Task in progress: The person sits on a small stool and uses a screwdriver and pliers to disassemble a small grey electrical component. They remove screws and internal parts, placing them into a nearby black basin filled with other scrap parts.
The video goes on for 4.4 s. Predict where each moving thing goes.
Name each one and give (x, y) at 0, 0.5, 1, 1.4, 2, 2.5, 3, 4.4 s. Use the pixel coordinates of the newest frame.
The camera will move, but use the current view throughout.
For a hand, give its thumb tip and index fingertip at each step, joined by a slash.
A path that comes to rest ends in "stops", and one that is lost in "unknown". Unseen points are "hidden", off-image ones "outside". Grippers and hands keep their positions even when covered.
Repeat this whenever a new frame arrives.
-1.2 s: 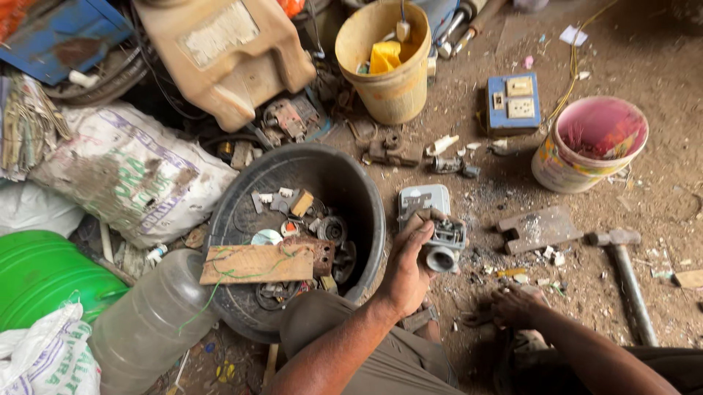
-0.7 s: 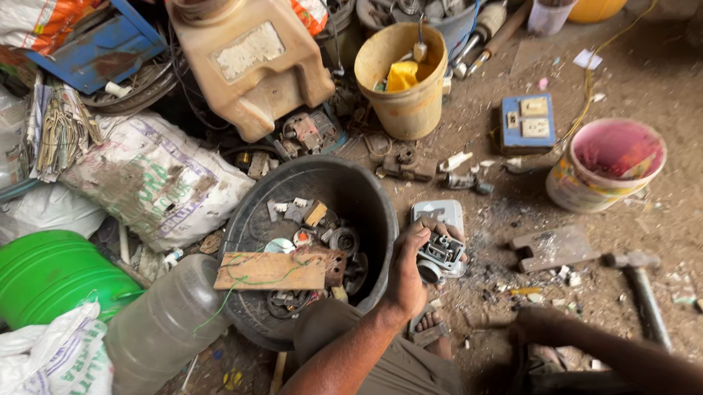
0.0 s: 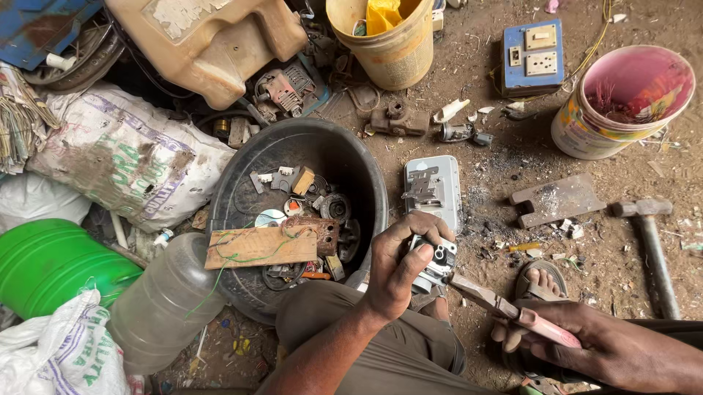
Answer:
small grey electrical component: (433, 264) (442, 265) (445, 267) (446, 268) (447, 269) (450, 270) (453, 273) (404, 230)
pliers with pink handles: (518, 314) (525, 320) (524, 323) (523, 327) (524, 328) (526, 330) (532, 334) (528, 306)
left hand: (428, 251)/(439, 243) (441, 256)/(445, 249) (446, 259)/(450, 251) (444, 258)/(451, 256) (438, 259)/(455, 251) (440, 266)/(457, 254) (444, 279)/(460, 258) (409, 244)/(404, 212)
right hand: (536, 351)/(508, 327) (552, 363)/(523, 336) (563, 356)/(548, 335) (563, 363)/(548, 348) (566, 364)/(541, 338) (570, 364)/(545, 336) (570, 376)/(555, 374) (565, 345)/(540, 308)

